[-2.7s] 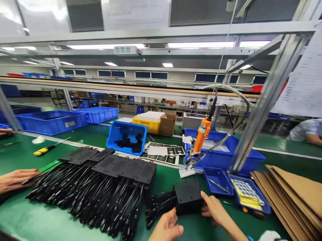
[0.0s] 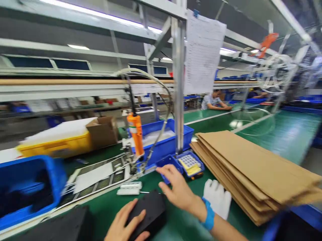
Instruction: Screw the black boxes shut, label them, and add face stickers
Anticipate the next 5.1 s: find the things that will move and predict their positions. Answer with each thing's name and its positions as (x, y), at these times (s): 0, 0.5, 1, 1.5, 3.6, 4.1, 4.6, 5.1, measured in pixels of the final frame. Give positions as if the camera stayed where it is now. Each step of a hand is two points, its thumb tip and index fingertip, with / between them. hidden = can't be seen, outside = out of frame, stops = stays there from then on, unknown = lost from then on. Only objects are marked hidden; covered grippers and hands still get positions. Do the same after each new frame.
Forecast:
orange electric screwdriver: (136, 133) (136, 136) (148, 128) (149, 130) (163, 138) (154, 114) (147, 141) (148, 146)
left hand: (143, 230)/(143, 213) (150, 238)/(144, 214) (151, 239)/(143, 216) (151, 239)/(143, 216) (149, 235)/(144, 214) (149, 235)/(143, 215) (150, 236)/(144, 214) (151, 237)/(146, 215)
right hand: (161, 184)/(155, 170) (127, 140)/(127, 140) (143, 128)/(137, 132) (142, 132)/(138, 134) (158, 153)/(150, 153) (146, 122)/(137, 126) (140, 150)/(133, 151) (136, 162)/(135, 158)

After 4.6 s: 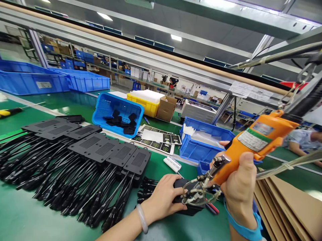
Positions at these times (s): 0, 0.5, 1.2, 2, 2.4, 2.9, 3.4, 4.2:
orange electric screwdriver: (250, 146) (264, 155) (237, 131) (260, 116) (220, 124) (212, 129) (257, 123) (229, 148)
black box with cables: (187, 193) (186, 191) (188, 195) (186, 194) (187, 194) (188, 194) (187, 196) (186, 202)
left hand: (186, 212)/(186, 193) (186, 214)/(187, 195) (186, 217)/(186, 193) (184, 213)/(188, 192) (184, 214)/(188, 191) (184, 214)/(188, 191) (183, 212)/(184, 188) (182, 197)/(183, 190)
right hand: (250, 152)/(224, 145) (269, 166)/(230, 153) (236, 135)/(216, 133) (273, 115)/(232, 114) (223, 128)/(203, 126) (209, 135)/(196, 137) (269, 124)/(230, 124) (223, 158)/(204, 152)

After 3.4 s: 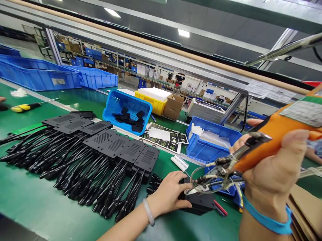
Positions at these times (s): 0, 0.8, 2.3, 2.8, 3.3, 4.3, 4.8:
orange electric screwdriver: (289, 126) (251, 151) (241, 129) (280, 135) (290, 145) (258, 145) (266, 151)
black box with cables: (197, 195) (195, 201) hidden (199, 193) (185, 167) stops
left hand: (192, 212)/(193, 187) (192, 197)/(193, 190) unknown
right hand: (306, 128)/(253, 125) (246, 161)/(221, 153) (237, 139)/(234, 141) (275, 133)/(255, 129) (307, 144)/(257, 139) (262, 145)/(236, 142) (268, 155)/(242, 149)

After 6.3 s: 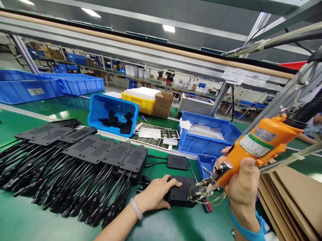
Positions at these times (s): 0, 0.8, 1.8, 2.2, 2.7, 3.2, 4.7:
orange electric screwdriver: (253, 147) (232, 121) (264, 129) (244, 139) (252, 155) (227, 118) hidden
black box with cables: (183, 190) (190, 188) stops
left hand: (167, 213)/(179, 185) (184, 208)/(187, 184) (184, 206)/(187, 184) (184, 205)/(186, 185) (184, 204)/(187, 184) (185, 203)/(188, 184) (186, 205)/(186, 183)
right hand: (251, 158)/(226, 151) (236, 124)/(214, 123) (302, 127)/(244, 124) (247, 148)/(219, 142) (253, 165)/(223, 153) (230, 124)/(206, 121) unknown

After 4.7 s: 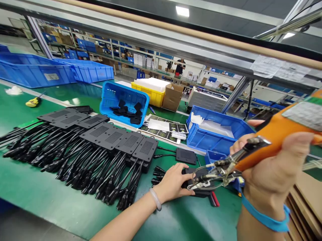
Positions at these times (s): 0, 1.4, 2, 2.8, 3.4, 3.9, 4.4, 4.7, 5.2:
orange electric screwdriver: hidden (316, 144) (280, 150) (304, 126) (262, 134) (280, 138) (252, 129) (245, 132) (308, 130)
black box with cables: (197, 181) (188, 154) stops
left hand: (194, 197)/(195, 176) (187, 164)/(190, 154) (189, 198)/(194, 178) (186, 200)/(193, 179) (185, 201)/(194, 179) (187, 202)/(194, 179) (191, 198)/(194, 178) (185, 204)/(194, 179) (186, 200)/(194, 177)

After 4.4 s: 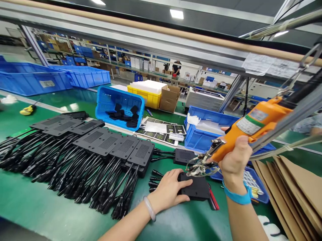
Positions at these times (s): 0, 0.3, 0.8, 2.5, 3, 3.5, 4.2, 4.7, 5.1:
orange electric screwdriver: (245, 129) (238, 132) (300, 129) (224, 126) (220, 131) (264, 130) (260, 156) (311, 140) (267, 150)
black box with cables: (194, 186) (194, 186) (195, 184) (195, 184) (194, 185) (196, 184) (193, 182) (189, 156) (187, 155)
left hand: (189, 203)/(192, 181) (184, 208)/(192, 182) (185, 204)/(192, 180) (190, 197)/(194, 179) (191, 197)/(193, 179) (190, 199)/(190, 178) (189, 199)/(191, 179) (180, 162)/(187, 150) (187, 202)/(191, 183)
right hand: (246, 135)/(223, 133) (235, 138)/(217, 138) (306, 140)/(255, 127) (223, 131)/(207, 129) (215, 138)/(202, 137) (262, 141)/(232, 133) (253, 168)/(229, 154) (319, 153)/(263, 138) (266, 159)/(241, 149)

